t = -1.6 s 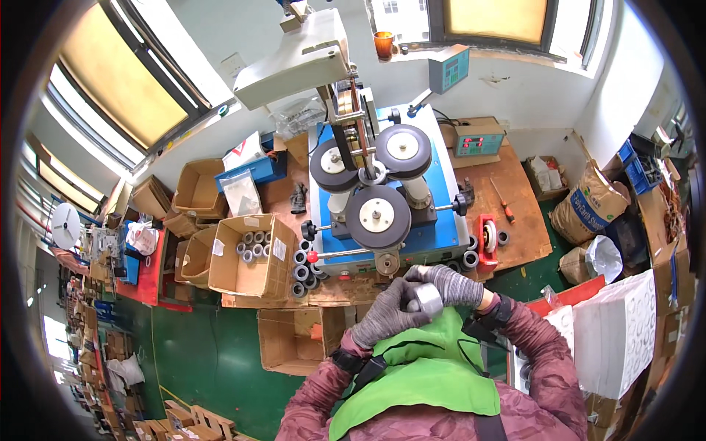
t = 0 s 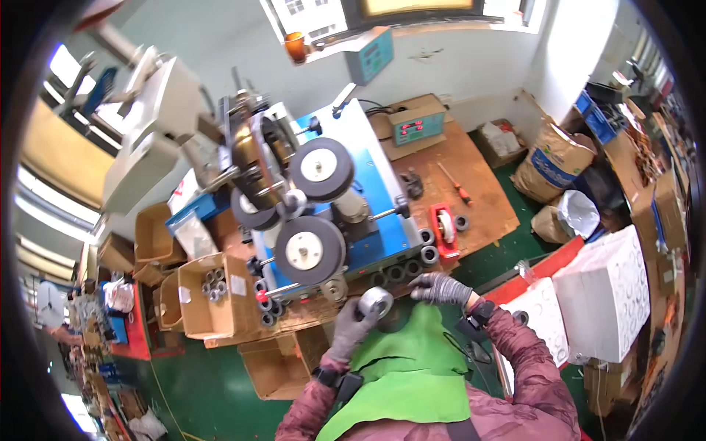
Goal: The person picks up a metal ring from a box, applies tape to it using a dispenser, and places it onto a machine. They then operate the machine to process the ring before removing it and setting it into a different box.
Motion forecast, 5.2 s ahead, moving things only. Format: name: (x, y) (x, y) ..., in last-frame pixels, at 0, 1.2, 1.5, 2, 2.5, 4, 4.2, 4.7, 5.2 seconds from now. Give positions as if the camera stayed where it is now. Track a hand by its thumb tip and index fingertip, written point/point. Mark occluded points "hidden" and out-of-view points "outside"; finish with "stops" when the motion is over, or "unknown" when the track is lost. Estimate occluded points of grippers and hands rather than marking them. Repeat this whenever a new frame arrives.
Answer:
tape-wrapped metal ring: (376, 302) (367, 330) (371, 330) (389, 312) (415, 308) (226, 312) (222, 297) hidden hidden
left hand: (381, 310)/(372, 302) (370, 340)/(360, 331) (373, 340)/(362, 331) (390, 324)/(384, 307) (418, 323)/(409, 305) (229, 309)/(230, 312) (223, 295)/(225, 297) (231, 291)/(226, 289) (227, 293)/(222, 285)
right hand: (419, 290)/(417, 283) (451, 258)/(462, 253) (458, 268)/(469, 256) (419, 308)/(403, 283) (430, 295)/(425, 282) (434, 355)/(441, 349) (448, 370)/(456, 364) (452, 389)/(460, 385) (449, 388)/(456, 384)

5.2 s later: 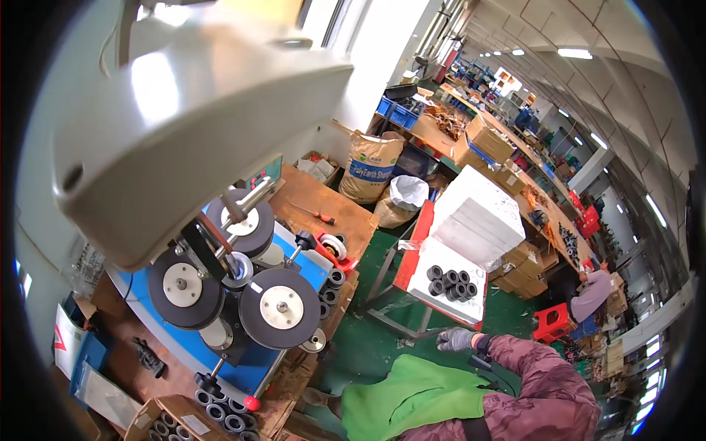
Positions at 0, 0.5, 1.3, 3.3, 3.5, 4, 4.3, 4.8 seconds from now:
left hand: outside (276, 387)/(261, 382) (387, 349)/(379, 353) (457, 371)/(456, 366) (460, 375)/(459, 370) (461, 373)/(459, 370) (458, 363)/(456, 360) (474, 346)/(469, 340)
right hand: (438, 349)/(438, 345) (442, 352)/(441, 350) (467, 392)/(466, 393) outside outside unknown

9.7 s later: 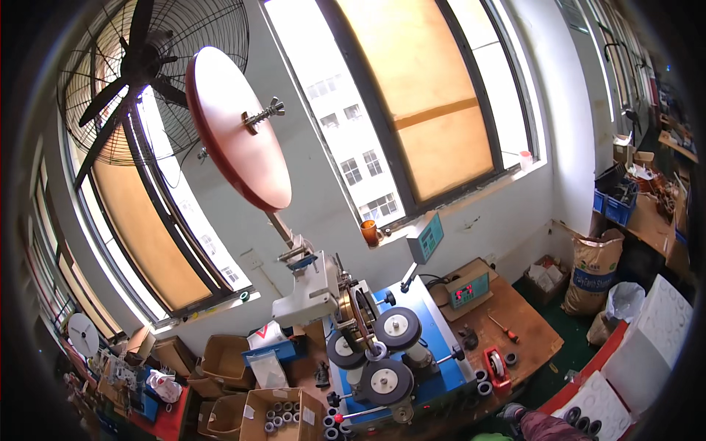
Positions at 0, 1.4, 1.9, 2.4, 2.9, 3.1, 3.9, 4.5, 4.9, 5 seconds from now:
right hand: (497, 417)/(502, 413) outside outside outside outside outside (500, 440)/outside outside outside outside

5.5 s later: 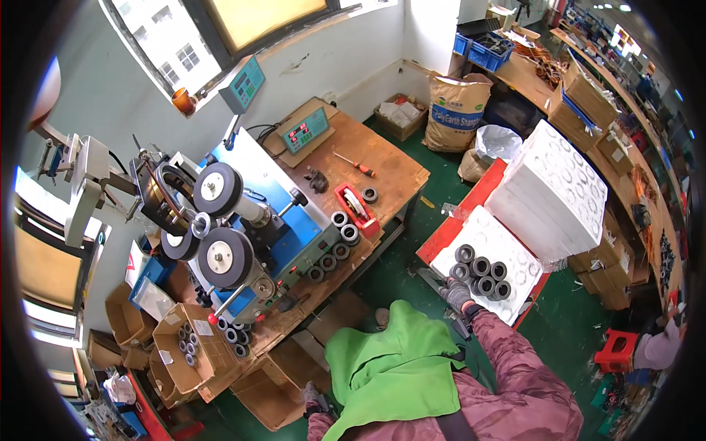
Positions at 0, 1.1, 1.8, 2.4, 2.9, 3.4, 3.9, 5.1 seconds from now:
left hand: (313, 380)/(314, 382) (313, 387)/(314, 387) (316, 391)/(319, 395) (319, 385)/(322, 388) (288, 332)/(290, 329) (317, 298)/(308, 297) (285, 310)/(287, 307) (273, 321)/(277, 315)
right hand: (439, 291)/(444, 283) (461, 254)/(469, 241) (465, 264)/(472, 238) (464, 251)/(469, 243) (440, 255)/(438, 231) (458, 277)/(458, 259) (438, 274)/(441, 261) (396, 262)/(396, 248)

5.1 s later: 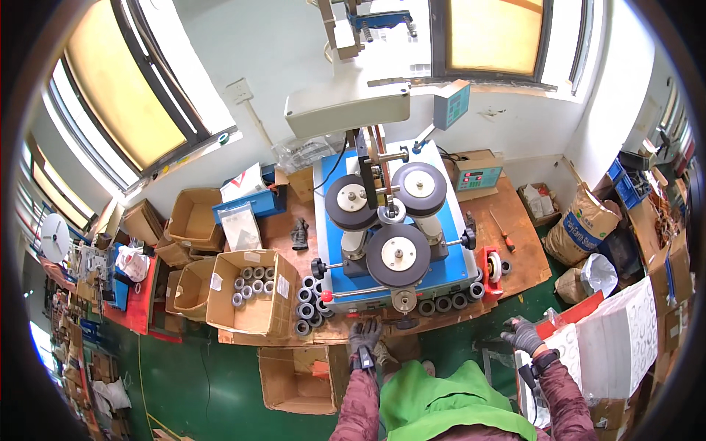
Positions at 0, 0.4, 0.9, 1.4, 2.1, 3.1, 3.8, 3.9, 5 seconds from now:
tape-wrapped metal ring: (392, 212) (392, 212) (392, 214) (394, 214) (387, 223) (376, 346) hidden hidden (311, 301)
roller arm with red-knobbed lever: (398, 255) (398, 255) (401, 260) (358, 296) stops
dark metal ring: hidden hidden hidden hidden hidden hidden (553, 361) (552, 360) (396, 227)
left hand: (353, 323)/(358, 319) (338, 304)/(326, 292) (350, 313)/(341, 313) (394, 256)/(398, 247) (386, 220)/(390, 215) (375, 349)/(377, 352) (318, 352)/(313, 352) (317, 355)/(313, 354) (304, 298)/(306, 292)
right hand: (501, 336)/(506, 324) (454, 239)/(446, 242) (406, 233)/(401, 228) (400, 220)/(395, 233) (395, 215)/(396, 208) (501, 319)/(500, 325) (539, 366)/(559, 358) (540, 365)/(559, 359) (399, 246)/(402, 215)

